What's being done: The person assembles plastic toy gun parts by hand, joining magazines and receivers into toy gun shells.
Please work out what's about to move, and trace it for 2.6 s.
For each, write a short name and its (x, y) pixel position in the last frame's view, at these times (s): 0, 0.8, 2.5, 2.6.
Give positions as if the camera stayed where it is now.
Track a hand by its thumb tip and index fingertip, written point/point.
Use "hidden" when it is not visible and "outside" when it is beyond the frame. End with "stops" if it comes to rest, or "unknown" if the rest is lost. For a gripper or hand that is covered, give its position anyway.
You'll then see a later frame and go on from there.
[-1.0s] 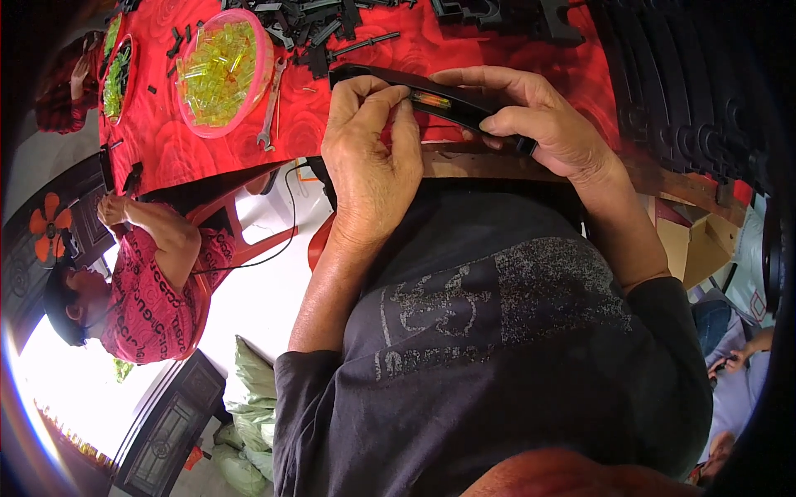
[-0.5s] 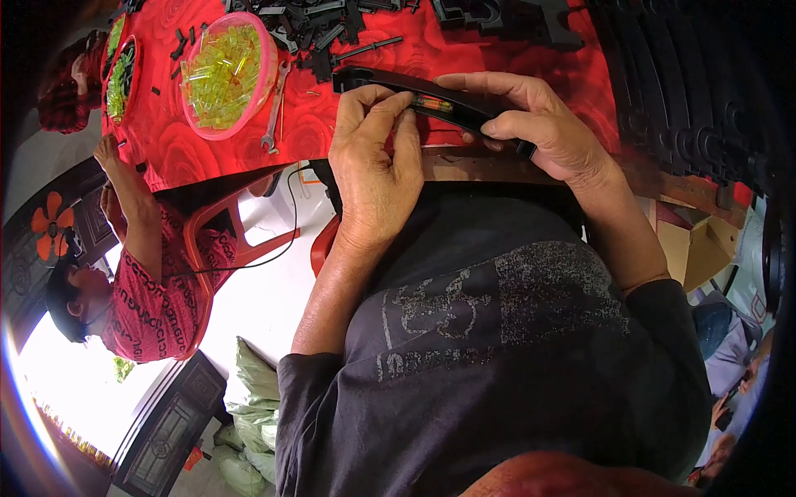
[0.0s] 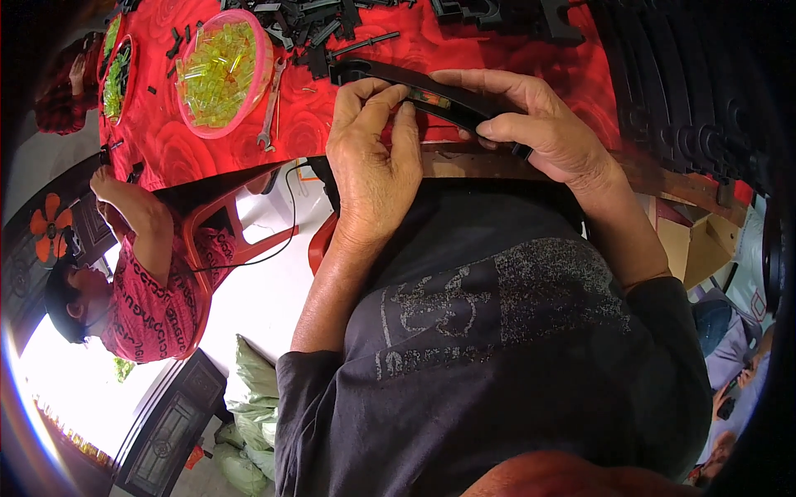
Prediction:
long black plastic toy gun part: (438, 98) (430, 87) (418, 81) (419, 82)
left hand: (403, 110)/(401, 91) (392, 102)/(394, 80) (402, 133)/(415, 88) (404, 133)/(418, 87)
right hand: (483, 131)/(436, 88) (476, 125)/(427, 75) (466, 113)/(425, 78) (467, 113)/(426, 79)

